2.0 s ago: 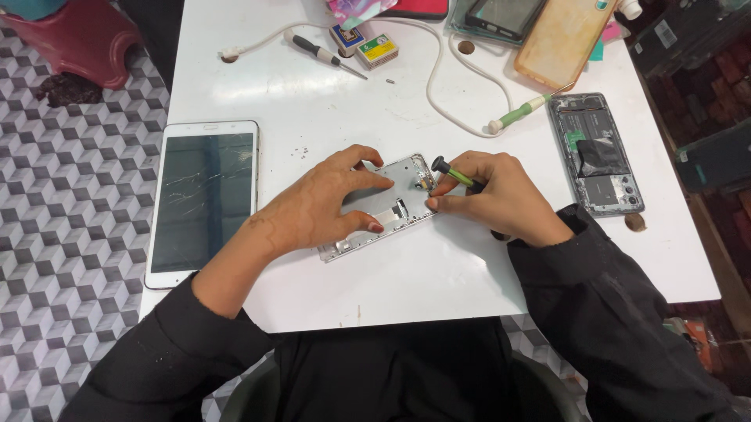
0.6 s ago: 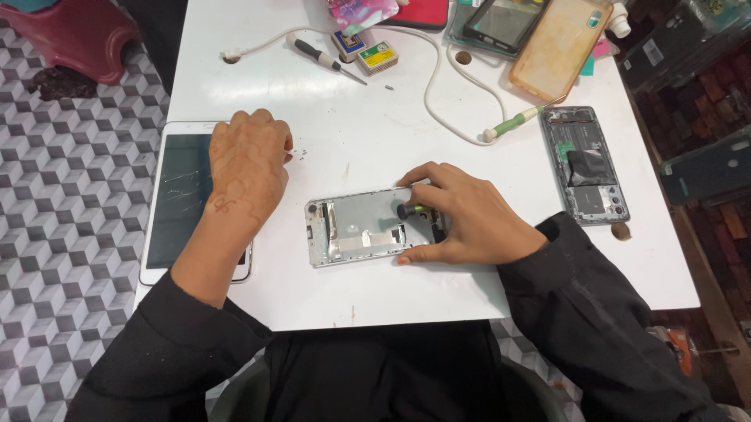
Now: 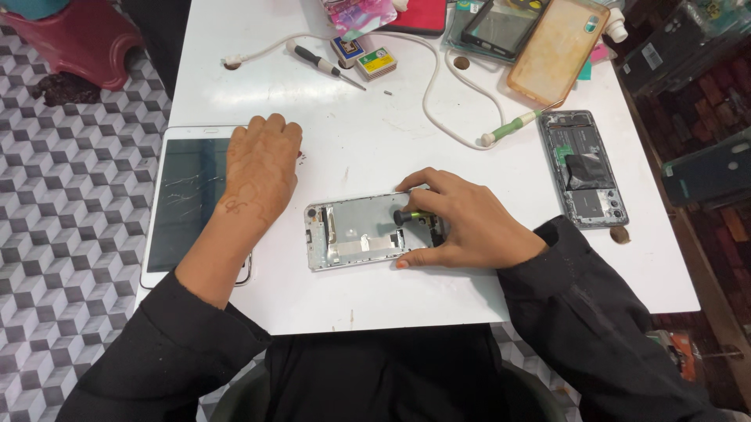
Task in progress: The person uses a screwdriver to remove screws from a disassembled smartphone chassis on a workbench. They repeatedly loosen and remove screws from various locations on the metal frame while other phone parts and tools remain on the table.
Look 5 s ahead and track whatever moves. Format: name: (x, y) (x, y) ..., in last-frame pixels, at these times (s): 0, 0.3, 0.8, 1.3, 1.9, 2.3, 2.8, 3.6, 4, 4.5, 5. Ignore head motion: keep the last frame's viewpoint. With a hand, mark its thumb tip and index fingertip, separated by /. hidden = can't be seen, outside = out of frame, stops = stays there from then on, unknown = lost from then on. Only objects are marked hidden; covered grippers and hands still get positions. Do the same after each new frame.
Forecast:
green and black precision screwdriver: (420, 217) (419, 217) (422, 212) (422, 208) (349, 138) (362, 143) (364, 151) (397, 123) (434, 102) (479, 132) (452, 161)
left hand: (283, 160)/(292, 148) (282, 162)/(290, 145) (295, 135)/(296, 127) (297, 132)/(293, 121) (314, 133)/(304, 116) (317, 138)/(303, 114) (323, 145)/(310, 124) (345, 160)/(340, 145) (371, 255)/(389, 199) (376, 260)/(392, 205) (377, 261)/(379, 205)
right hand: (399, 268)/(409, 217) (400, 269)/(408, 218) (399, 266)/(403, 208) (397, 252)/(403, 191) (332, 143)/(327, 127) (329, 146)/(324, 125) (348, 160)/(340, 141) (370, 118)/(365, 116) (399, 117)/(393, 111) (444, 151)/(444, 144) (421, 184)/(424, 173)

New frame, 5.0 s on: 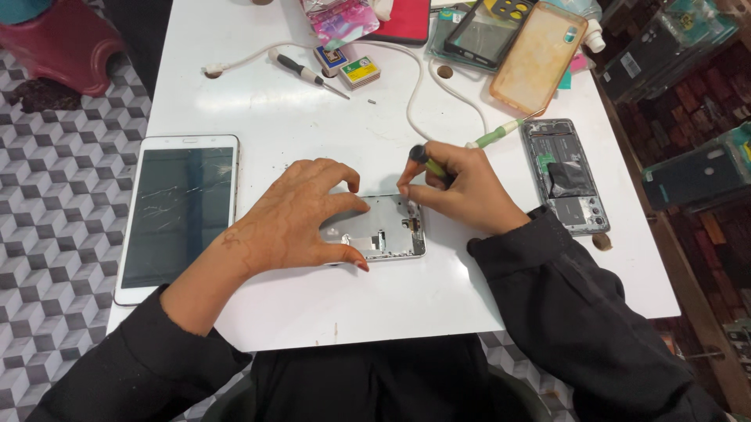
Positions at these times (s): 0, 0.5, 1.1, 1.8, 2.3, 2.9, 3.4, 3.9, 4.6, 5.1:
green and black precision screwdriver: (437, 170) (432, 183) (404, 196) (414, 193) (408, 196) (408, 197) (408, 191) (459, 134) (433, 137) (421, 141)
left hand: (362, 274)/(363, 216) (367, 275)/(360, 219) (368, 271)/(361, 221) (367, 272)/(362, 221) (367, 272)/(360, 222) (367, 272)/(361, 223) (365, 272)/(372, 206) stops
right hand: (406, 194)/(408, 182) (408, 203)/(406, 194) (396, 209)/(386, 168) (404, 201)/(385, 181) (399, 204)/(384, 182) (401, 209)/(383, 183) (404, 199)/(384, 174) (463, 118)/(445, 121) (429, 139)/(460, 99) (411, 151)/(442, 96)

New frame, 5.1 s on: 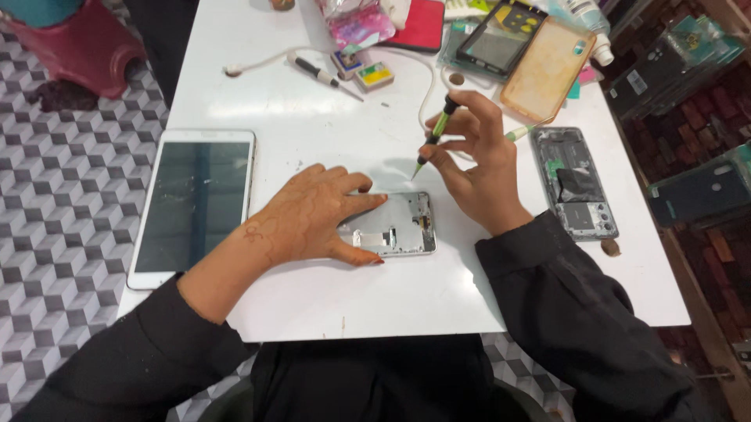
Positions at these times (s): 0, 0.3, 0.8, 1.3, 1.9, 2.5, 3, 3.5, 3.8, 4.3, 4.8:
green and black precision screwdriver: (434, 136) (444, 131) (427, 149) (413, 154) (410, 160) (416, 154) (410, 162) (394, 157) (409, 162) (403, 173) (403, 167)
right hand: (423, 147)/(456, 92) (429, 152)/(482, 93) (416, 172)/(456, 109) (405, 177)/(436, 115) (404, 181)/(431, 120) (408, 175)/(441, 111) (403, 180)/(430, 117) (390, 173)/(413, 130) (409, 158)/(443, 131) (399, 176)/(429, 152) (396, 170)/(426, 137)

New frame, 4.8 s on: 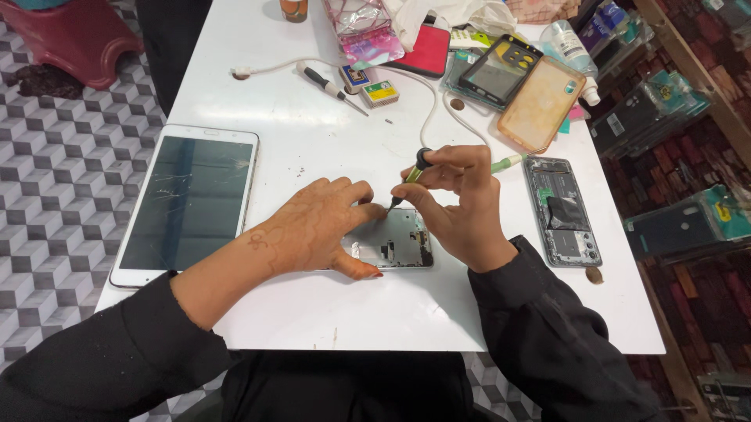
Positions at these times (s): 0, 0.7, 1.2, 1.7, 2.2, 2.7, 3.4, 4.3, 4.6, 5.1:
left hand: (372, 281)/(378, 219) (374, 279)/(374, 220) (284, 147)/(295, 147) (285, 169)/(290, 162) (287, 170)/(297, 174) (289, 172)/(305, 178) (289, 174)/(297, 183) (311, 189)/(336, 179) (329, 187)/(344, 183) (368, 188)/(363, 181)
right hand: (401, 183)/(434, 153) (411, 183)/(430, 150) (406, 185)/(429, 158) (413, 179)/(434, 156) (408, 182)/(451, 158) (408, 182)/(450, 154) (412, 185)/(444, 163) (383, 197)/(422, 157) (392, 194)/(403, 144) (382, 194)/(404, 134)

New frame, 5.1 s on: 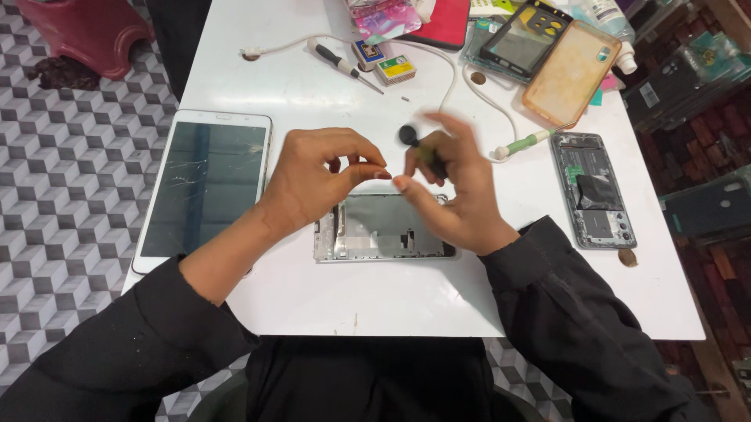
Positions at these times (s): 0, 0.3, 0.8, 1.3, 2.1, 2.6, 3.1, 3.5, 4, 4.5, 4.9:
silver smartphone chassis: (385, 229) (385, 229) (385, 229) (377, 229) stops
green and black precision screwdriver: (427, 157) (407, 175) (413, 185) (405, 181) (400, 181) (401, 179) (403, 179) (400, 183) (400, 182) (397, 181) (445, 130)
left hand: (384, 174)/(379, 166) (383, 176)/(381, 168) (372, 189)/(368, 188) (373, 216)/(356, 197) (373, 217)/(356, 198) (374, 217)/(355, 201) (374, 218)/(355, 201) (374, 218)/(356, 201) (374, 217)/(357, 201) (373, 219)/(355, 201) (372, 220)/(372, 206)
right hand: (400, 180)/(422, 116) (385, 184)/(387, 167) (383, 182)/(376, 174) (389, 200)/(387, 189) (386, 198)/(385, 189) (388, 196)/(383, 190) (392, 191)/(384, 187) (389, 200)/(385, 190) (390, 198)/(383, 185) (387, 194)/(383, 186) (424, 127)/(416, 118)

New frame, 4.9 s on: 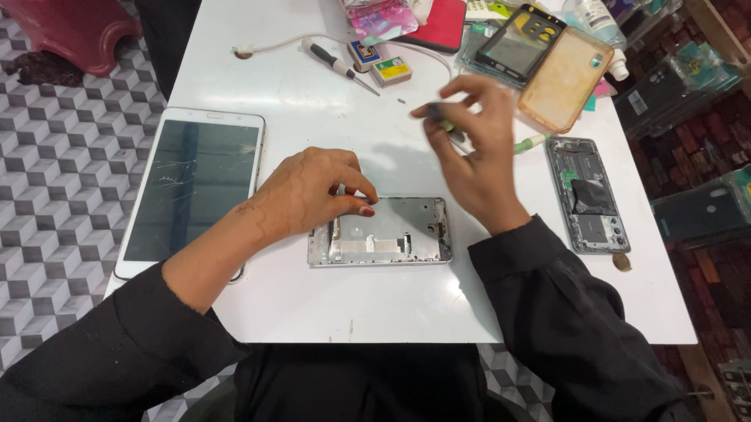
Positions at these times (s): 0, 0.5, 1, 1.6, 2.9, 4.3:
green and black precision screwdriver: (449, 128) (432, 144) (423, 157) (420, 159) (408, 166) (403, 169)
left hand: (372, 219)/(372, 205) (374, 221)/(354, 200) (373, 222)/(352, 204) (373, 222)/(354, 203) (371, 252)/(360, 204) (375, 255)/(375, 208)
right hand: (428, 124)/(420, 115) (422, 146)/(471, 107) (413, 163)/(454, 123) (410, 164)/(448, 123) (396, 182)/(432, 143) (390, 191)/(428, 137)

